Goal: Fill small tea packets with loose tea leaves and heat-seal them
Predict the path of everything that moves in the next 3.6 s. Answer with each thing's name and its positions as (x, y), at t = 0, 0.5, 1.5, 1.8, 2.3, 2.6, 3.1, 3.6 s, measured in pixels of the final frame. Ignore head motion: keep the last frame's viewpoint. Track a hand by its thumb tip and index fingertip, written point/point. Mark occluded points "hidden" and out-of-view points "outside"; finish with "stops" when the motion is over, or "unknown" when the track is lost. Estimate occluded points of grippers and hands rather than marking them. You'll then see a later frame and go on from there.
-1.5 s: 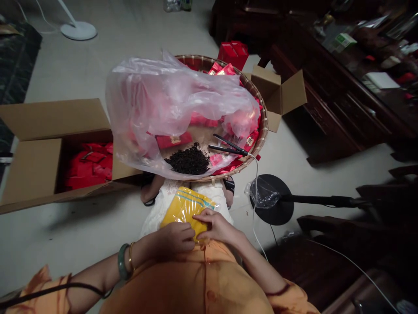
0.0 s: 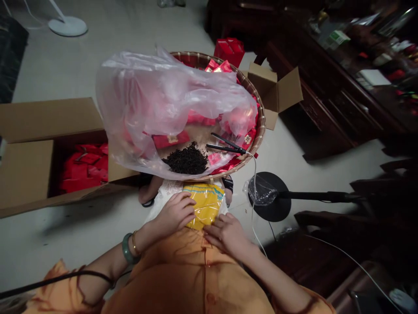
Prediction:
clear plastic pack of yellow packets: (202, 205) (204, 209) (195, 219) (205, 214) stops
stack of yellow packets: hidden hidden (209, 209) (185, 190) (192, 201) stops
yellow tea packet: hidden hidden hidden hidden hidden hidden (196, 191) (195, 175)
left hand: (195, 220)/(194, 215) (204, 199)/(200, 201) (185, 201)/(203, 202) (177, 187)/(191, 177) (189, 202)/(195, 188) (190, 201)/(194, 189) (190, 187)/(193, 185) (190, 171)/(190, 171)
right hand: (205, 236)/(205, 231) (212, 221)/(215, 206) (247, 201)/(239, 204) (210, 170)/(199, 170) (207, 193)/(206, 179) (207, 194)/(207, 183) (215, 178)/(212, 167) (210, 157)/(207, 154)

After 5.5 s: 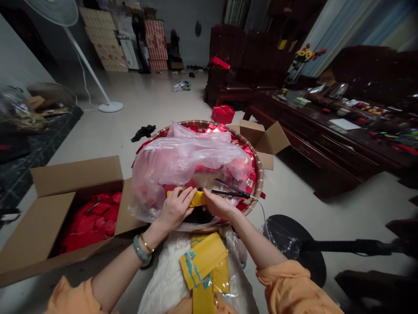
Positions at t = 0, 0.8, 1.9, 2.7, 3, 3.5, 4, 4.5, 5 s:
yellow tea packet: (195, 199) (183, 199) (185, 194) (187, 195) (182, 197) (181, 199) (184, 197) stops
dark loose tea leaves: (198, 215) (198, 215) (195, 203) (192, 208) (196, 207) (196, 208) (194, 208) (194, 207) (194, 211)
left hand: (191, 206)/(196, 189) (184, 205)/(185, 190) (188, 201)/(186, 186) (193, 200)/(189, 185) (190, 201)/(187, 187) stops
right hand: (203, 187)/(193, 196) (201, 195)/(196, 191) (206, 198)/(200, 189) (197, 194)/(189, 183) (205, 200)/(199, 190) (206, 208)/(202, 204) (198, 190)/(192, 183) (200, 187)/(195, 187) (199, 188)/(195, 188)

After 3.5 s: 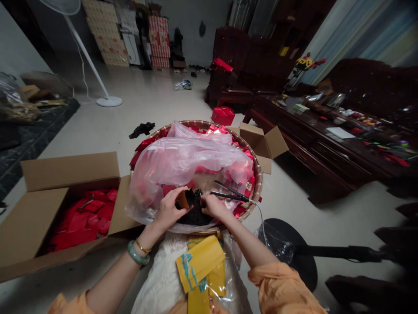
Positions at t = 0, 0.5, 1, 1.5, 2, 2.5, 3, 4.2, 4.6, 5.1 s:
yellow tea packet: (182, 200) (185, 198) (184, 197) (186, 198) (186, 197) (187, 196) (189, 197) (193, 206) (196, 195) (193, 197)
dark loose tea leaves: (196, 210) (198, 211) (198, 210) (209, 212) stops
left hand: (190, 205)/(187, 189) (191, 202)/(187, 188) (191, 202)/(186, 188) (192, 200)/(186, 186) (189, 203)/(186, 181) (188, 199)/(189, 193) (190, 198)/(189, 191) (201, 213)/(200, 204) (200, 209)/(197, 201) (197, 206)/(193, 203)
right hand: (205, 210)/(201, 206) (199, 192)/(194, 184) (202, 189)/(197, 188) (200, 190)/(197, 190) (191, 204)/(192, 202) (197, 201)/(197, 201) (202, 192)/(198, 192) (195, 181)/(201, 188) (208, 176)/(206, 182) (202, 190)/(205, 186)

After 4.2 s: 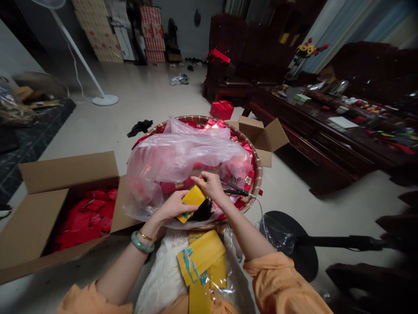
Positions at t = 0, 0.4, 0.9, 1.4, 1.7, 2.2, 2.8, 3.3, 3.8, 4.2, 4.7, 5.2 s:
yellow tea packet: (191, 202) (193, 191) (190, 193) (190, 197) (188, 197) (190, 200) (190, 198) (187, 201) (188, 199) (188, 200) (192, 205) (191, 205)
black corded heat sealer: (233, 189) (233, 189) (233, 189) (233, 189) (233, 189) (233, 189) (233, 189) (233, 189) (227, 187) (224, 191) (213, 187) (211, 186)
left hand: (199, 209)/(198, 201) (197, 206)/(195, 197) (195, 203)/(192, 199) (192, 198)/(190, 200) (195, 196)/(195, 191) (197, 202)/(195, 195) (198, 207)/(195, 190) (195, 185)/(195, 187) (199, 195)/(198, 188) (199, 196)/(198, 189) (204, 199)/(201, 193) (203, 198)/(201, 192)
right hand: (192, 177)/(199, 184) (204, 172)/(203, 178) (199, 186)/(203, 182) (199, 188)/(202, 189) (198, 188)/(202, 193) (196, 197)/(203, 202) (195, 192)/(205, 198) (197, 186)/(197, 180) (218, 188)/(219, 177) (222, 195)/(222, 184) (208, 193)/(205, 184) (205, 191)/(202, 184)

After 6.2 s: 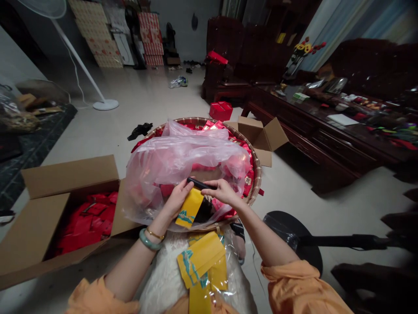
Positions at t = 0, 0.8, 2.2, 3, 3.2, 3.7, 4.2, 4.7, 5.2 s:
yellow tea packet: (189, 208) (189, 206) (192, 203) (242, 148) (274, 103) hidden hidden hidden hidden
black corded heat sealer: (206, 187) (205, 187) (218, 193) (225, 199) stops
dark loose tea leaves: (204, 210) (204, 210) (204, 210) (204, 210) (204, 210) (195, 205) (197, 206) (199, 211) (192, 217)
left hand: (196, 184)/(197, 181) (196, 181)/(196, 180) (198, 183)/(198, 185) (188, 178)/(194, 177) (188, 181)/(190, 177) (185, 218)/(191, 202) (190, 208)/(193, 201) (197, 213)/(199, 205) (198, 225)/(200, 220)
right hand: (201, 193)/(199, 185) (200, 194)/(198, 186) (210, 185)/(209, 182) (258, 152)/(259, 154) (267, 132)/(262, 136) (205, 215)/(203, 210) (208, 251)/(202, 244) (211, 268)/(205, 248) (210, 227)/(206, 204)

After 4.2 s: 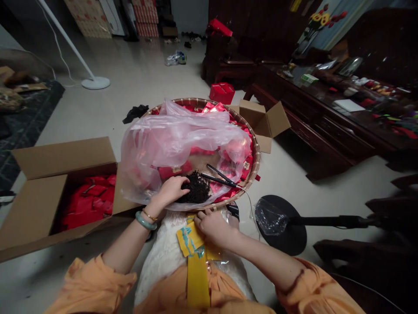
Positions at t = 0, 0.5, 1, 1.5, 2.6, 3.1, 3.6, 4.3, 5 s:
yellow tea packet: hidden hidden (197, 202) (196, 184) (193, 178) (188, 177) (190, 180) (182, 176) (181, 176)
dark loose tea leaves: (195, 188) (197, 191) (190, 196) (190, 196) (190, 196) (190, 196) (190, 196) (190, 193) (190, 192)
left hand: (188, 190)/(191, 183) (195, 194)/(197, 187) (196, 204)/(198, 201) (196, 186)/(195, 182) (178, 170)/(186, 170) (171, 166)/(177, 161) (188, 188)/(192, 172) (182, 181)/(181, 169) (182, 181)/(181, 169)
right hand: (205, 227)/(200, 222) (207, 242)/(202, 225) (207, 206)/(204, 185) (210, 173)/(209, 160) (197, 181)/(190, 177) (200, 174)/(193, 178) (194, 165)/(185, 181) (203, 203)/(191, 182) (200, 196)/(197, 187)

